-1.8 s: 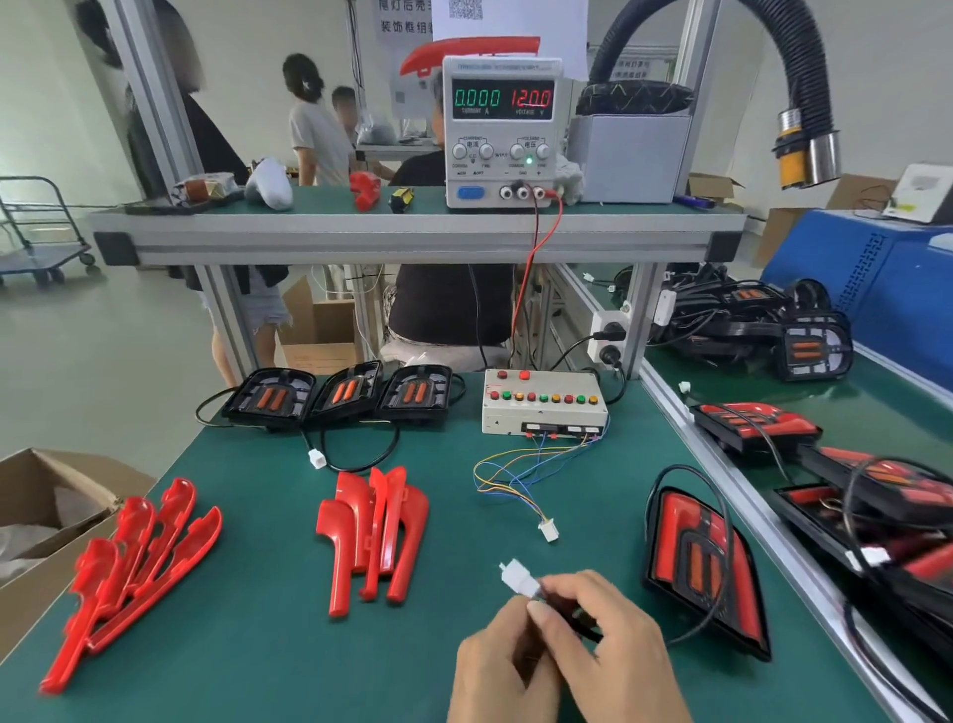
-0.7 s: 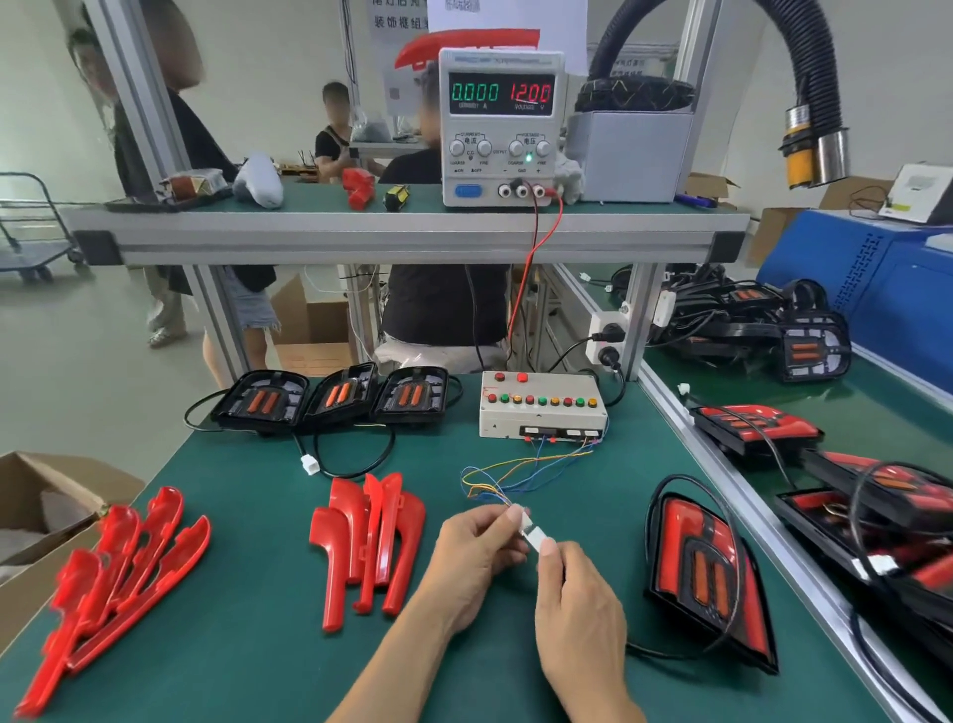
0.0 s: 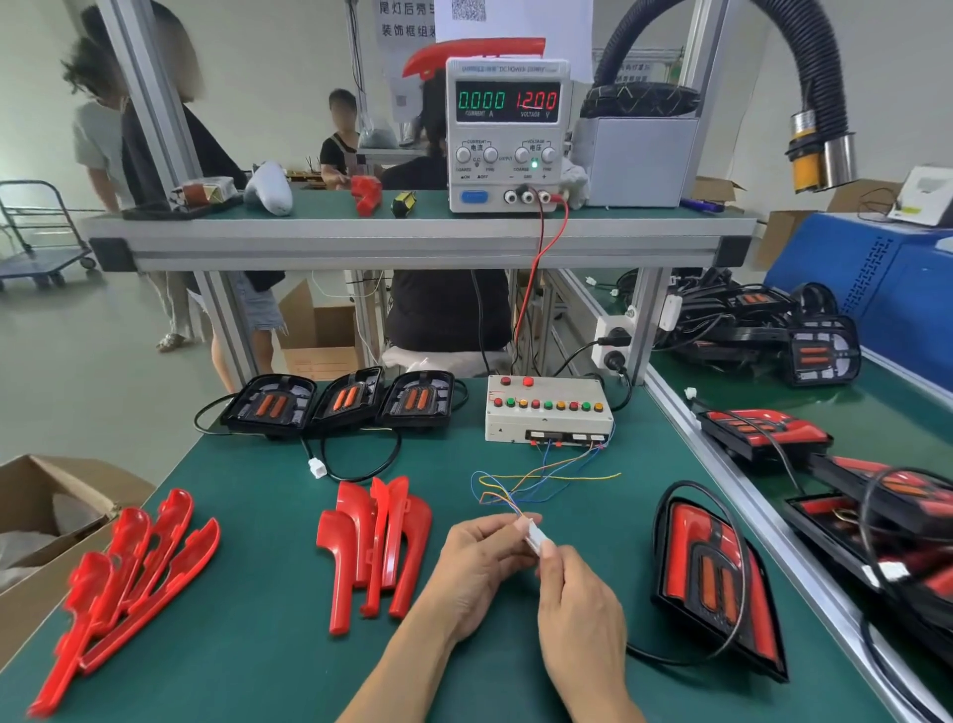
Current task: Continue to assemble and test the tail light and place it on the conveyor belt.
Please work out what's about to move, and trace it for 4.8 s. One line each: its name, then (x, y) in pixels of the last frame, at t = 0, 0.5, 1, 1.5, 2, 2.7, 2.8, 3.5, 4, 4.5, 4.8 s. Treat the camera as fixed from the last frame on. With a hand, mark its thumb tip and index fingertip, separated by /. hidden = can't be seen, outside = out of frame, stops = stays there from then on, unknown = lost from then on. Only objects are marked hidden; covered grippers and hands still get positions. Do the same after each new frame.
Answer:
red and black tail light with cable: (716, 581) (716, 581) (717, 583) (717, 582) (720, 585) (693, 570) (690, 568) (641, 512) (632, 517) stops
left hand: (534, 521)/(543, 527) (535, 522)/(520, 541) (538, 519)/(525, 544) (544, 526)/(523, 551) (538, 522)/(524, 545) (486, 485)/(492, 492) (485, 459)/(494, 468) (498, 433)/(503, 400) stops
right hand: (549, 547)/(543, 572) (544, 549)/(546, 575) (528, 563)/(531, 569) (531, 569)/(533, 576) (528, 559)/(529, 545) (760, 597)/(739, 638) (735, 593)/(720, 626) (688, 564)/(685, 528) (681, 554)/(677, 523) stops

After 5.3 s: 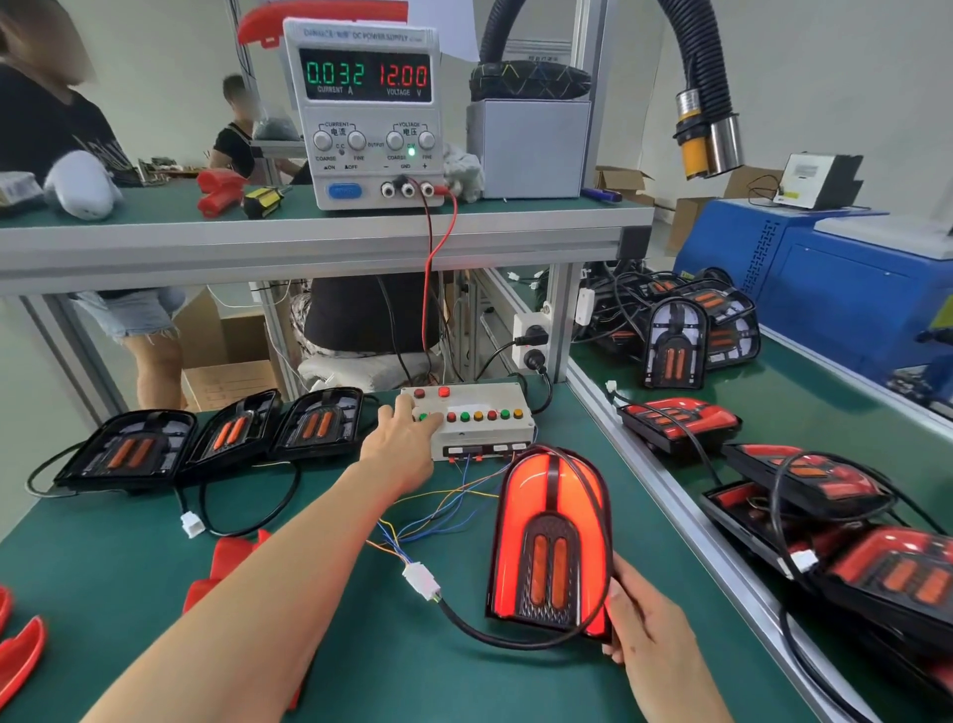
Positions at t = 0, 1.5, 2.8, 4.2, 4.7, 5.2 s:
red and black tail light with cable: (551, 543) (558, 537) (562, 543) (571, 595) stops
white test connector with coloured wires: (415, 574) (415, 574) (415, 574) (452, 547) (464, 560) (451, 545)
left hand: (414, 453)/(437, 413) (489, 451)/(498, 408) (458, 426)/(470, 426) (439, 546)/(462, 578) (471, 557)/(475, 576) (445, 538)/(467, 567)
right hand: (604, 579)/(592, 543) (606, 579)/(597, 540) (608, 577)/(589, 547) (460, 581)/(470, 575) (469, 595)/(486, 604) (478, 599)/(471, 592)

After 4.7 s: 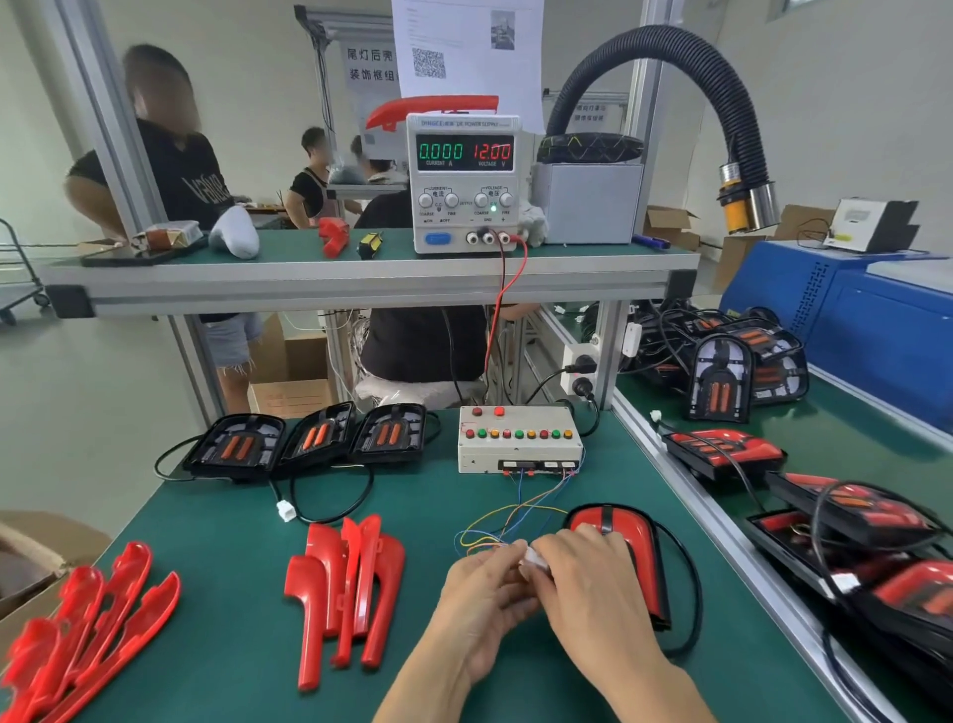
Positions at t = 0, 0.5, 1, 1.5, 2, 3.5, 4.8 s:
red and black tail light with cable: (628, 555) (628, 555) (628, 555) (628, 555) (632, 572) outside hidden
white test connector with coloured wires: (524, 553) (512, 540) (501, 542) (503, 592) (519, 593) stops
left hand: (531, 549)/(535, 565) (507, 532)/(528, 556) (495, 527)/(512, 548) (481, 559)/(475, 577) (570, 650)/(573, 604) outside (387, 501)/(399, 508)
right hand: (528, 583)/(545, 588) (536, 587)/(532, 577) (520, 544)/(531, 548) (685, 600)/(687, 591) (664, 591)/(655, 616) outside (554, 601)/(553, 618)

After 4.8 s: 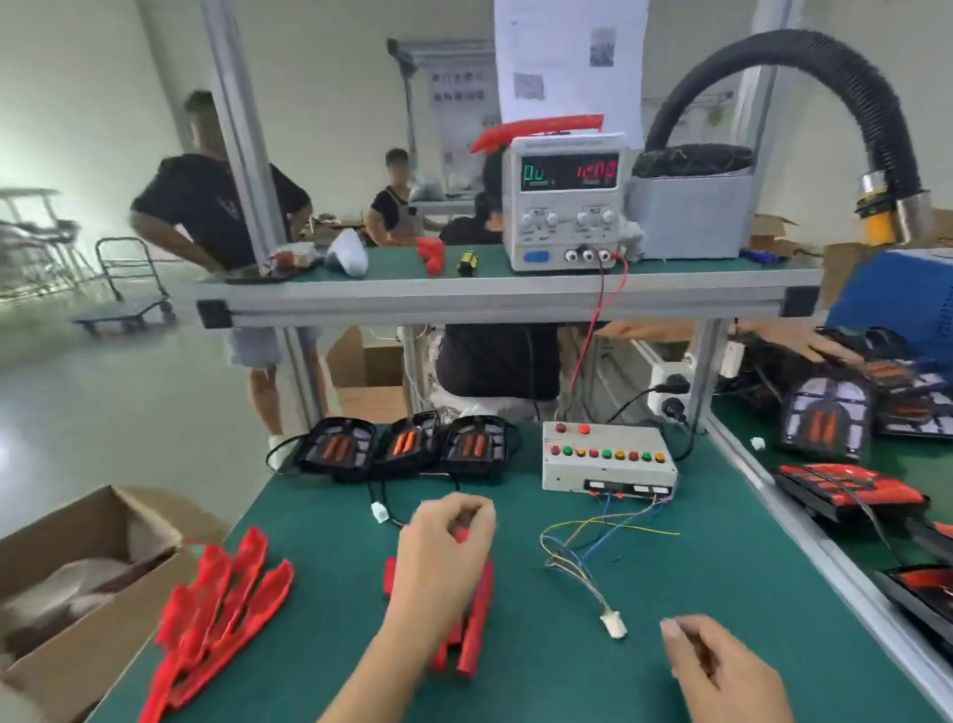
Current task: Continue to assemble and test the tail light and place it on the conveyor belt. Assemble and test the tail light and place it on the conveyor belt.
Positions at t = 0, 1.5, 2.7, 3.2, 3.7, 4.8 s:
black tail light housing with cable: (475, 446) hidden hidden hidden (553, 679) (552, 656)
curved red plastic lens cover: (459, 578) (459, 578) (459, 578) (520, 569) (608, 556) (586, 625)

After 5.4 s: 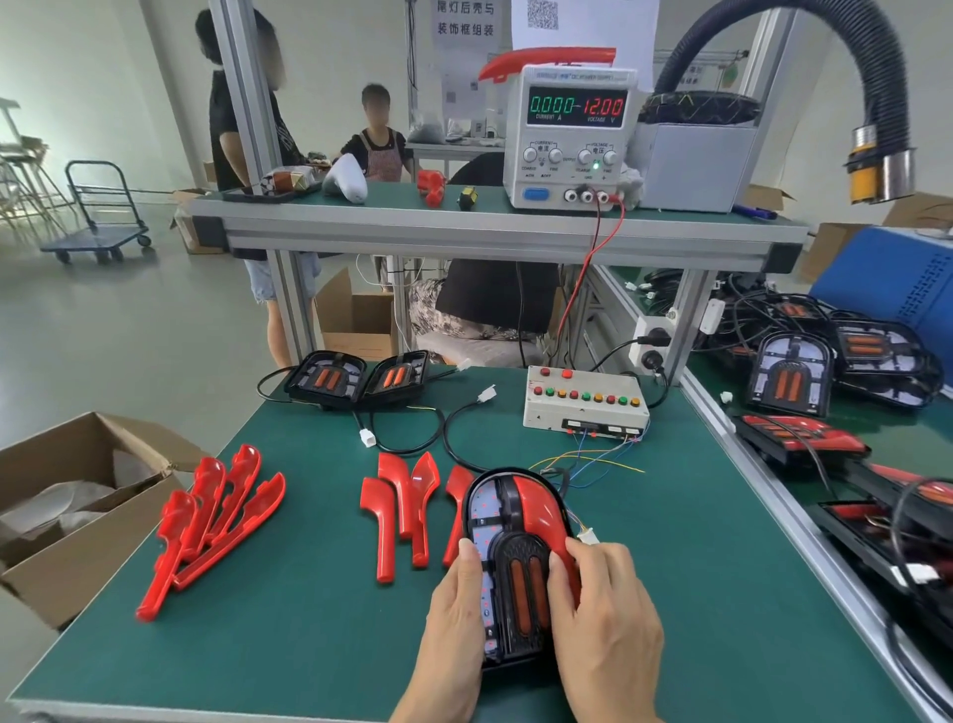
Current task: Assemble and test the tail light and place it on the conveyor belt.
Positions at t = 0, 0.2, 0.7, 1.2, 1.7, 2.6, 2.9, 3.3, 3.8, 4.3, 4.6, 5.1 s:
black tail light housing with cable: (518, 568) (518, 568) (522, 560) (532, 570) (528, 582) (527, 587) (536, 575) (536, 573) (537, 570) (537, 559) (545, 568) (547, 568)
curved red plastic lens cover: (551, 526) (548, 526) (551, 534) (556, 533) (551, 547) (551, 547) (559, 533) (556, 532) (559, 530) (541, 510) (549, 518) (550, 516)
left hand: (472, 534)/(515, 540) (472, 535)/(516, 540) (462, 532)/(521, 543) (481, 499)/(483, 497) (548, 491)/(516, 496) (537, 486)/(506, 504) (526, 493)/(514, 502) (522, 500)/(529, 487) (525, 498)/(527, 486) (535, 490)/(532, 489) (532, 482)/(539, 497) (541, 490)/(545, 490)
right hand: (563, 558)/(570, 550) (558, 556)/(566, 547) (598, 583)/(584, 558) (569, 600)/(572, 550) (567, 598)/(571, 551) (578, 600)/(569, 564) (588, 593)/(578, 557) (583, 594)/(581, 547) (589, 596)/(578, 550) (546, 477)/(528, 492) (543, 479)/(541, 503) (552, 479)/(543, 503)

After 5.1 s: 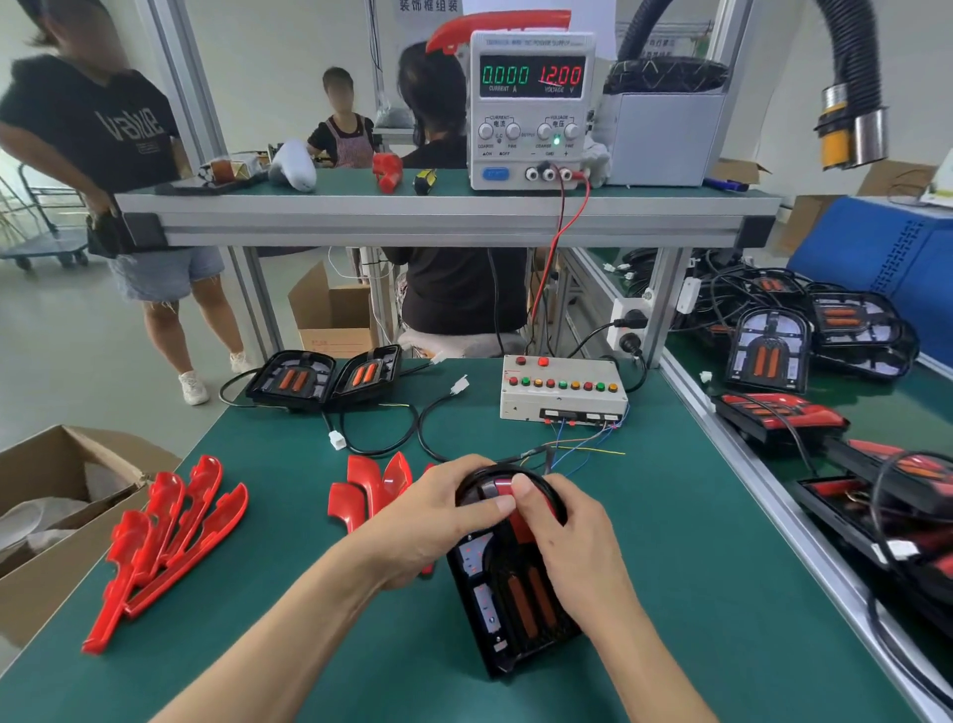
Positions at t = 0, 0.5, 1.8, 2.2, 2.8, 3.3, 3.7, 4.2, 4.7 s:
black tail light housing with cable: (518, 572) (513, 563) (529, 545) (523, 548) (526, 547) (533, 542) (535, 544) (537, 545) (529, 547)
curved red plastic lens cover: (520, 517) (538, 521) (551, 508) stops
curved red plastic lens cover: (191, 552) (191, 552) (184, 550) (196, 550) (463, 555) (490, 547) (493, 534) (498, 547) (486, 545)
left hand: (510, 491)/(515, 489) (493, 479)/(495, 472) (224, 537)/(219, 511) (222, 530)/(233, 510) (472, 510)/(471, 499) (503, 502)/(473, 469) (498, 481)/(478, 454) (497, 501)/(477, 468) (494, 505)/(478, 461)
right hand: (520, 479)/(513, 503) (567, 581)/(543, 565) (569, 570)/(560, 586) (566, 572)/(561, 593) (573, 570)/(560, 584) (579, 571)/(559, 577) (584, 566)/(560, 565) (587, 567)/(559, 574) (583, 568)/(556, 572)

